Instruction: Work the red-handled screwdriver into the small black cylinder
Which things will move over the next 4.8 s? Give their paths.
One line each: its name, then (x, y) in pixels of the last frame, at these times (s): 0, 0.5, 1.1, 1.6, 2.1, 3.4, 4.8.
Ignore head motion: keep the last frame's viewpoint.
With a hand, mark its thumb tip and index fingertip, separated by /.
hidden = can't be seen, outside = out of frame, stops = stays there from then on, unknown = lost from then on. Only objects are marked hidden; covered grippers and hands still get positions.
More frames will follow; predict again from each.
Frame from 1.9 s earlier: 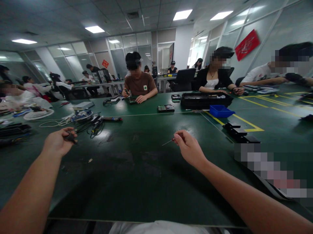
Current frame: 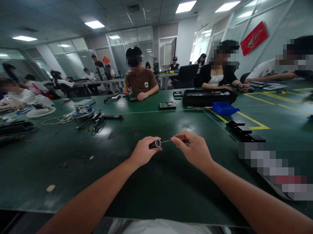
right hand: (172, 138)/(173, 141) (175, 137)/(171, 134) (182, 129)/(178, 134) (177, 133)/(175, 135) (175, 136)/(172, 137) (178, 131)/(176, 134) (182, 128)/(179, 133)

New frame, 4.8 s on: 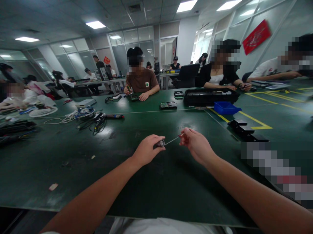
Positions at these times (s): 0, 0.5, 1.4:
small black cylinder: (159, 144) (159, 146) (155, 138)
small dark insert piece: hidden (162, 145) (171, 145)
left hand: (164, 149)/(166, 138) (164, 152)/(165, 141) (160, 140)/(160, 135)

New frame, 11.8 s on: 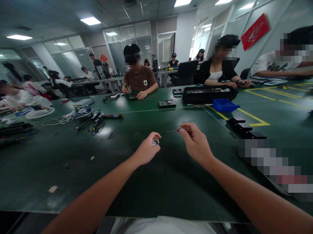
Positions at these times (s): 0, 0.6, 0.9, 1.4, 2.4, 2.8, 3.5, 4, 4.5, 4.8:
red-handled screwdriver: (178, 130) (174, 136) (174, 137) (174, 137) (174, 139) (173, 138) (172, 137) (174, 135) (173, 139) (173, 139)
right hand: (181, 129)/(179, 128) (177, 134)/(175, 133) (175, 135)/(176, 137) (175, 136)/(174, 137) (178, 134)/(174, 132) (177, 134)/(175, 136) (176, 134)/(175, 133) (180, 129)/(177, 132) (174, 133)/(179, 142) (173, 134)/(175, 142)

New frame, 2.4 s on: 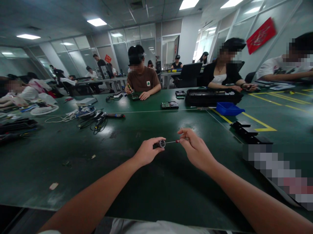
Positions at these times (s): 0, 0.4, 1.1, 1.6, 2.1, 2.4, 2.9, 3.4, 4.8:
right hand: (181, 136)/(177, 134) (180, 136)/(178, 137) (179, 136)/(178, 135) (183, 130)/(180, 134) (177, 135)/(182, 144) (176, 136)/(178, 144) (180, 133)/(175, 138) (177, 140)/(170, 137) (177, 136)/(174, 128)

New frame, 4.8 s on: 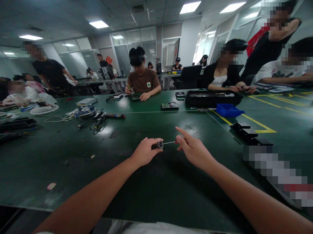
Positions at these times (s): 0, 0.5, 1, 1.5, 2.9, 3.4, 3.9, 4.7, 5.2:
right hand: (177, 137)/(174, 129) (175, 142)/(170, 131) (177, 139)/(172, 131) (177, 138)/(174, 128) (176, 138)/(173, 133) (176, 140)/(172, 133) (178, 138)/(173, 133) (180, 134)/(178, 137) (183, 132)/(180, 136)

